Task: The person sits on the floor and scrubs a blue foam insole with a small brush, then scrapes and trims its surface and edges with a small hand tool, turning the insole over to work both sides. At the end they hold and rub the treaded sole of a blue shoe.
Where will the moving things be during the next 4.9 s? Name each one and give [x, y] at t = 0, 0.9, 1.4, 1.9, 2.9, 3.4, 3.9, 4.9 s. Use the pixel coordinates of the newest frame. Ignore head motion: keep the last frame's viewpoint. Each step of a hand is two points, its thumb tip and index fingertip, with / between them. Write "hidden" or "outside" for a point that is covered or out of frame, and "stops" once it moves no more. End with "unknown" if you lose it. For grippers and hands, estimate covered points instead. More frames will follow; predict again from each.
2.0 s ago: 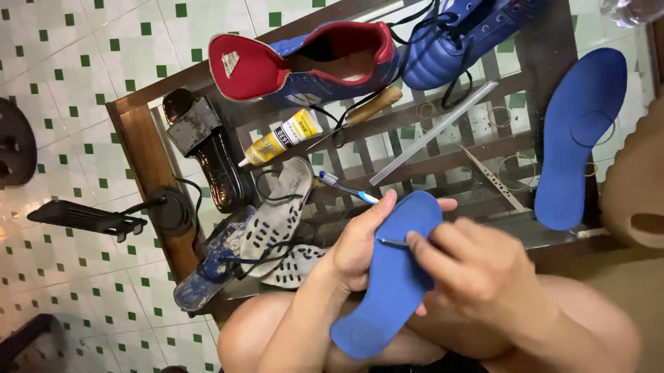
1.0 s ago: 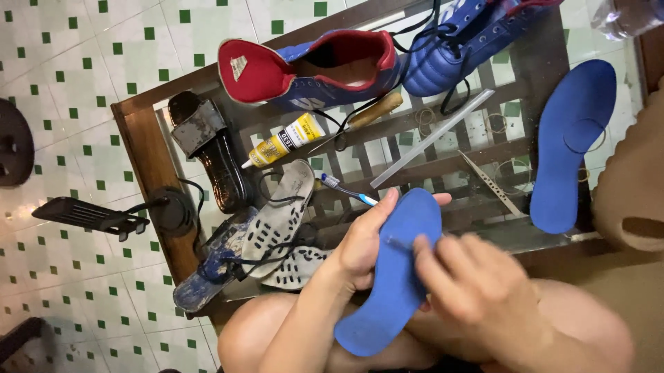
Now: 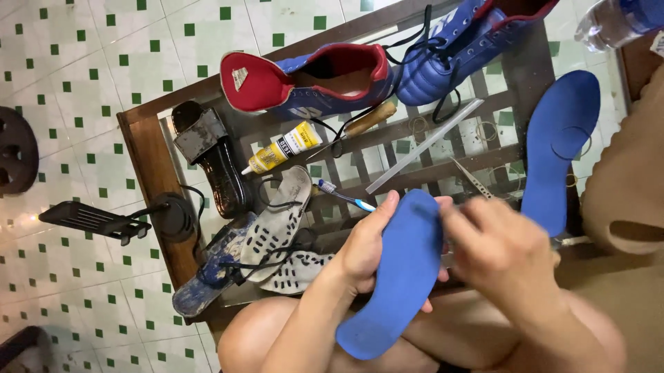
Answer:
blue foam insole: [405, 276] [400, 270] [394, 267] [381, 265] [367, 277] [320, 274] [302, 307] [338, 270]
thin metal hand tool with wooden handle: [442, 218] [429, 227] [420, 242] [446, 210] [517, 250] [619, 369] outside [405, 238]
left hand: [390, 190]/[448, 204] [384, 186]/[439, 197] [374, 182]/[432, 190] [360, 179]/[418, 191] [342, 190]/[403, 202] [260, 210]/[331, 211] [204, 258]/[274, 246] [271, 196]/[347, 184]
right hand: [459, 221]/[446, 207] [446, 249]/[431, 220] [448, 249]/[426, 231] [474, 227]/[449, 206] [532, 263]/[519, 237] outside/[598, 345] outside [419, 262]/[412, 227]

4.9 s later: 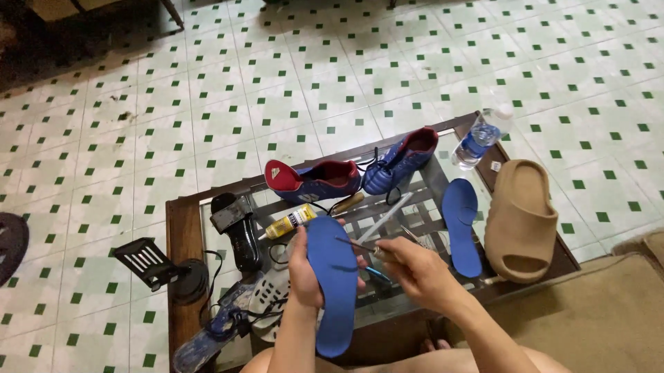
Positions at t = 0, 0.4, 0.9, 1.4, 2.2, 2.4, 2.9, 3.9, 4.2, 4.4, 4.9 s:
blue foam insole: [337, 282] [350, 282] [352, 270] [348, 264] stops
thin metal hand tool with wooden handle: [378, 252] [379, 245] [393, 230] [397, 234] [383, 255] [388, 247] [393, 234] [382, 258] [381, 258] [386, 246] [387, 242]
left hand: [297, 229]/[342, 224] [317, 229]/[363, 237] [333, 241]/[370, 246] [329, 234]/[363, 232] [326, 237]/[356, 219] [329, 236]/[357, 217] [329, 238]/[349, 214] stops
right hand: [387, 267]/[381, 244] [389, 257]/[381, 234] [399, 243]/[395, 221] [407, 250]/[399, 223] [404, 261]/[387, 235] [400, 258]/[388, 233] [402, 244]/[394, 219] [391, 262]/[384, 238] [388, 264]/[381, 243] [394, 255]/[388, 232] [393, 250]/[388, 227]

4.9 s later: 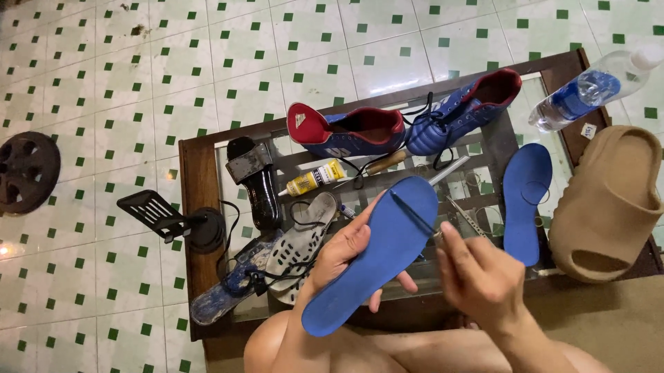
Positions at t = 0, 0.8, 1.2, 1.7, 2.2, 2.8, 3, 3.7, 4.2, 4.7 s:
blue foam insole: [379, 257] [379, 256] [379, 255] [363, 250] [356, 244] [373, 248] stops
thin metal hand tool with wooden handle: [438, 237] [438, 233] [426, 254] [444, 231] [460, 227] [440, 240] [460, 214] [442, 234] [486, 210] [462, 214]
left hand: [363, 223]/[392, 192] [361, 224]/[389, 191] [360, 222]/[386, 188] [345, 216]/[372, 184] [335, 214]/[366, 183] [365, 223]/[400, 204] [363, 224]/[396, 204] [365, 224]/[397, 205] stops
right hand: [444, 246]/[443, 220] [443, 242]/[445, 216] [431, 261]/[431, 237] [446, 242]/[448, 218] [466, 235]/[465, 208] [464, 239]/[452, 221] [467, 224]/[456, 208] [467, 235]/[451, 219] [496, 212]/[488, 197] [471, 216]/[465, 202]

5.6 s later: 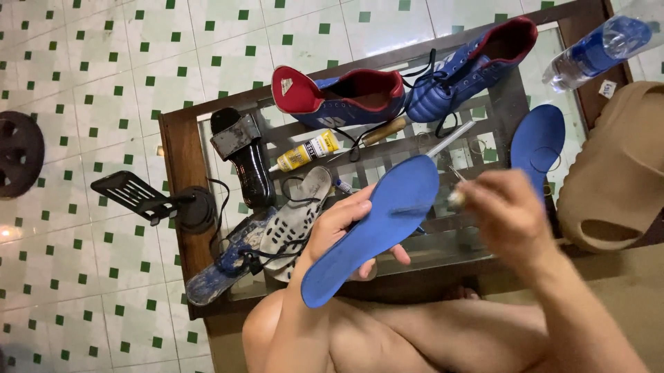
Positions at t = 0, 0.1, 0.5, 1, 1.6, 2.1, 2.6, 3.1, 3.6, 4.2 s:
blue foam insole: [377, 229] [378, 229] [377, 229] [379, 231] [380, 230] [378, 230] [381, 231] [393, 242] [409, 245] [411, 247]
thin metal hand tool with wooden handle: [455, 199] [448, 204] [471, 185] [459, 193] [455, 199] [451, 204] [461, 188] [431, 220] [457, 205] [458, 202]
left hand: [367, 202]/[398, 185] [369, 202]/[403, 185] [368, 200]/[400, 181] [372, 203]/[405, 187] [369, 204]/[402, 184] [369, 203]/[402, 185] [370, 207]/[395, 173] [387, 216]/[412, 183] [408, 220]/[431, 188] [409, 220]/[429, 190]
right hand: [480, 194]/[465, 180] [468, 203]/[460, 190] [486, 185]/[481, 173] [482, 191]/[471, 178] [476, 203]/[466, 187] [480, 202]/[464, 191] [474, 197]/[469, 179] [439, 233]/[431, 212] [454, 212]/[455, 201] [459, 207]/[458, 195]

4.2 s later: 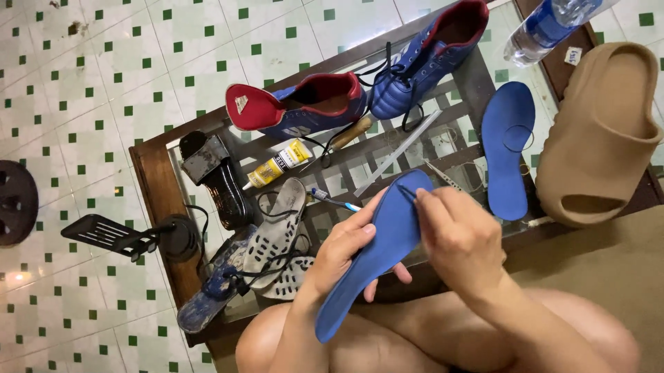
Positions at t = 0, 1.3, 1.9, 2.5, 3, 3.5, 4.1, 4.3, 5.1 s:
blue foam insole: [379, 252] [373, 257] [374, 252] [361, 243] [365, 220] [364, 211] [368, 207] [373, 200] [381, 189]
thin metal hand tool with wooden handle: [419, 200] [416, 201] [414, 208] [411, 206] [437, 179] [382, 228] [389, 218] [376, 244] [362, 255]
left hand: [370, 226]/[393, 190] [371, 229]/[394, 189] [364, 226]/[385, 187] [341, 230]/[382, 190] [335, 242]/[384, 189] [340, 209]/[374, 184] [342, 207]/[379, 179] [342, 202]/[377, 170] [353, 195]/[386, 160]
right hand: [421, 205]/[417, 193] [423, 208]/[418, 191] [415, 218]/[413, 198] [425, 218]/[408, 200] [450, 198]/[440, 176] [405, 239]/[385, 223] [407, 224]/[389, 211] [397, 256]/[378, 242] [381, 259]/[369, 248]

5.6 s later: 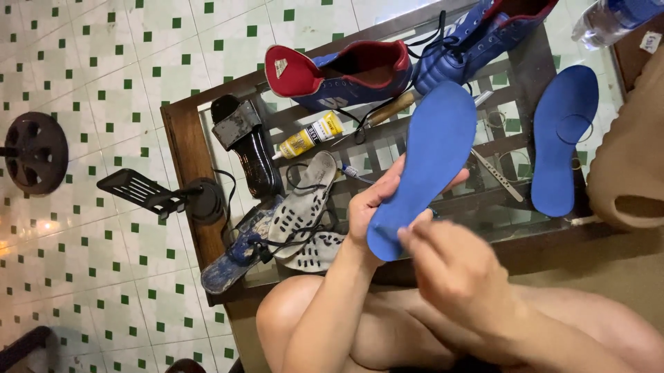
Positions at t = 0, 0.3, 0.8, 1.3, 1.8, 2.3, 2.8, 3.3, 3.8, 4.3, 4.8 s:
blue foam insole: [425, 171] [426, 170] [417, 168] [407, 168] [399, 160] [386, 156] [386, 150] [397, 151] [410, 151] [423, 150] [434, 161]
thin metal hand tool with wooden handle: [403, 237] [404, 237] [415, 214] [407, 237] [400, 245] [424, 205] [410, 215] [402, 229] [419, 207] [440, 189] [503, 153]
left hand: [396, 174]/[432, 134] [394, 173]/[431, 136] [387, 171]/[418, 138] [380, 171]/[411, 133] [371, 174]/[397, 133] [364, 172]/[386, 129] [367, 172]/[389, 134] [350, 162]/[401, 134] [341, 171]/[408, 142] [347, 176]/[412, 149] [355, 183]/[423, 154]
right hand: [422, 241]/[407, 225] [424, 239]/[409, 224] [433, 226]/[419, 213] [429, 247]/[413, 228] [425, 249]/[406, 231] [441, 225]/[422, 207] [430, 232]/[415, 214] [427, 236]/[408, 219] [441, 213]/[424, 196] [459, 205]/[437, 185] [501, 162]/[499, 148]

